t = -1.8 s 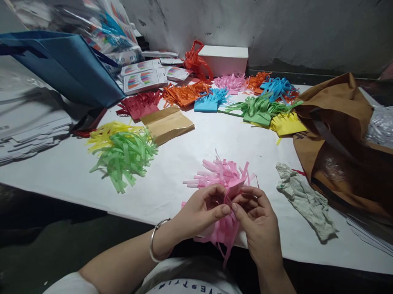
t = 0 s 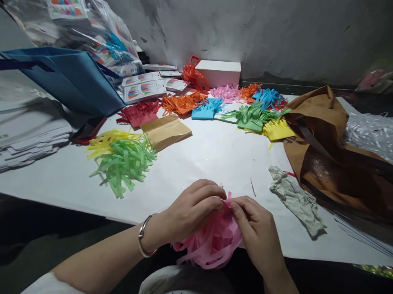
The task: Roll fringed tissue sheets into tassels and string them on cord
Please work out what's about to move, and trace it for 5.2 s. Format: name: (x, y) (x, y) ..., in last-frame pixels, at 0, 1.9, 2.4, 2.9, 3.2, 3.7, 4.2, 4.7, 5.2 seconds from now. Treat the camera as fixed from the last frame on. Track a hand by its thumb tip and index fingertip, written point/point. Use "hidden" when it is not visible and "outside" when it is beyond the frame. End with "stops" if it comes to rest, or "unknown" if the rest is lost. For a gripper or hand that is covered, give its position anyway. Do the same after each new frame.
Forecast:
folded stack of pink fringed tissue: (215, 233) (232, 116) (228, 116) stops
pink fringed tissue sheet: hidden hidden (241, 192) (242, 195) (246, 206) (282, 208) (221, 203) (226, 204) (225, 202)
left hand: (219, 207)/(227, 208) (244, 113)/(241, 103) (237, 184)/(232, 183) (230, 143)/(226, 176) (236, 185)/(261, 221) (219, 224)/(217, 223) (196, 224)/(204, 211) (214, 226)/(220, 225) (214, 216)/(215, 223)

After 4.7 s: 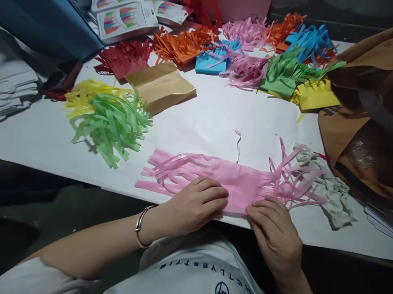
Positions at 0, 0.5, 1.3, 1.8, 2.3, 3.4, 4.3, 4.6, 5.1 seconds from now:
pink fringed tissue sheet: (236, 185) (236, 183) (239, 182) (237, 183) (237, 180) (226, 175) (226, 182) (220, 181) (219, 181)
thin pink tissue strip: (238, 145) (238, 145) (238, 145) (238, 145) (238, 145) (207, 148) (212, 160) (211, 156) (211, 156)
left hand: (222, 208)/(229, 207) (222, 197)/(223, 205) (215, 184)/(220, 190) (204, 193)/(215, 197) (214, 175)/(206, 185) (208, 171)/(201, 176) (208, 193)/(216, 191) (204, 179)/(202, 184) (208, 173)/(203, 177)
right hand: (255, 214)/(246, 213) (246, 215)/(244, 207) (251, 197)/(251, 204) (257, 209)/(244, 207) (255, 189)/(256, 196) (241, 192)/(231, 189) (244, 198)/(232, 194) (241, 184)/(238, 187) (234, 186)/(230, 182)

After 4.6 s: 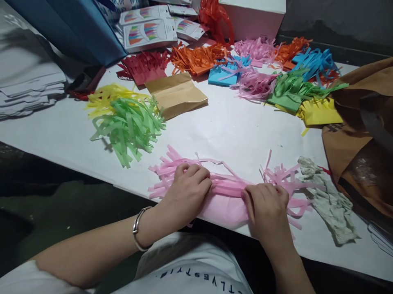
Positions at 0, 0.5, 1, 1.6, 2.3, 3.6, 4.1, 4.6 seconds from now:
pink fringed tissue sheet: (227, 187) (226, 187) (230, 193) (234, 194) (231, 194) (238, 197) (327, 208) outside
left hand: (212, 184)/(209, 189) (216, 178)/(210, 182) (225, 192)/(223, 196) (219, 190)/(218, 194) (225, 190)/(224, 194) (234, 199)/(227, 202) (233, 198)/(237, 172) (261, 232)/(270, 233)
right hand: (247, 192)/(244, 195) (241, 193)/(237, 189) (240, 203)/(234, 196) (249, 204)/(245, 204) (237, 198)/(231, 198) (244, 199)/(238, 200) (384, 234)/(386, 233) outside

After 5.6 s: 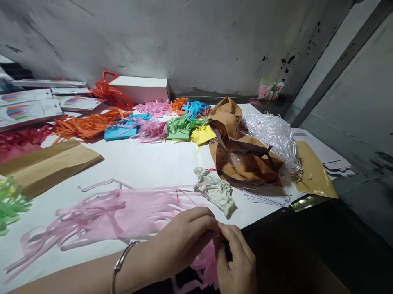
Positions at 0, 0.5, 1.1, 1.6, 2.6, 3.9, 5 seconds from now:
pink fringed tissue sheet: (209, 257) (215, 240) (209, 235) (214, 236) (166, 265) (157, 258) (159, 262)
left hand: (213, 229)/(219, 237) (227, 173)/(230, 179) (231, 160)/(233, 161) (216, 191)/(210, 202) (134, 239)/(143, 241) (123, 236)/(131, 249) (127, 254)/(134, 257)
right hand: (219, 239)/(213, 227) (233, 218)/(224, 222) (229, 212)/(221, 216) (228, 217)/(222, 219) (149, 254)/(143, 258) (140, 251)/(136, 247) (134, 259)/(130, 253)

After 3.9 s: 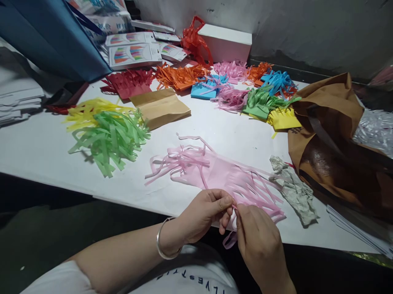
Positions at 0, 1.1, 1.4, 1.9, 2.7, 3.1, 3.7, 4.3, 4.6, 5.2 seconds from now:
pink fringed tissue sheet: (233, 219) (234, 222) (231, 224) (228, 227) (102, 137) stops
pink fringed tissue sheet: (218, 174) (218, 174) (218, 174) (218, 174) (218, 177) (218, 183) (220, 193) (220, 189) (221, 187) (214, 196)
left hand: (236, 198)/(232, 208) (233, 213)/(235, 217) (227, 212)/(230, 218) (223, 220)/(222, 227) (154, 155)/(159, 139) (198, 183)/(196, 168) (207, 207)/(214, 209) (206, 177)/(202, 184) (205, 178)/(202, 185) (201, 201)/(207, 202)
right hand: (240, 214)/(234, 208) (237, 219)/(232, 212) (238, 224)/(232, 228) (232, 231)/(224, 239) (209, 204)/(213, 187) (226, 211)/(223, 197) (227, 213)/(224, 199) (233, 181)/(234, 185) (233, 195)/(228, 185) (226, 206)/(219, 202)

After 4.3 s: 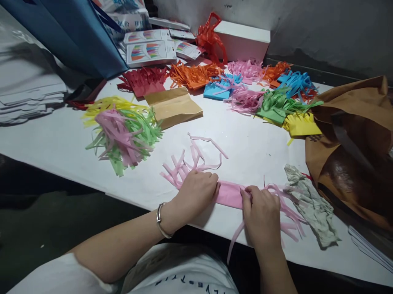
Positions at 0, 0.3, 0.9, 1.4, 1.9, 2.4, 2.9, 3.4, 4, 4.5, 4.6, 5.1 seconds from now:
pink fringed tissue sheet: (230, 195) (231, 194) (224, 203) (227, 199) (221, 201) (226, 205) (221, 204) (227, 212) (227, 211) (228, 210) (229, 211) (240, 239)
left hand: (216, 182)/(211, 189) (216, 183)/(211, 190) (212, 208)/(217, 209) (211, 187)/(205, 193) (214, 200)/(215, 206) (212, 195)/(207, 201) (213, 200)/(215, 204) (214, 202)/(214, 206) (216, 199)/(213, 203) (217, 205)/(217, 208) (219, 210)/(215, 214) (240, 241)/(229, 244)
right hand: (245, 189)/(246, 193) (246, 205)/(241, 194) (238, 217)/(230, 211) (244, 197)/(247, 197) (229, 208)/(221, 206) (243, 204)/(243, 211) (227, 207)/(224, 210) (247, 223)/(240, 222) (244, 218)/(240, 218) (243, 217)/(234, 214) (239, 218)/(230, 214) (258, 251)/(243, 237)

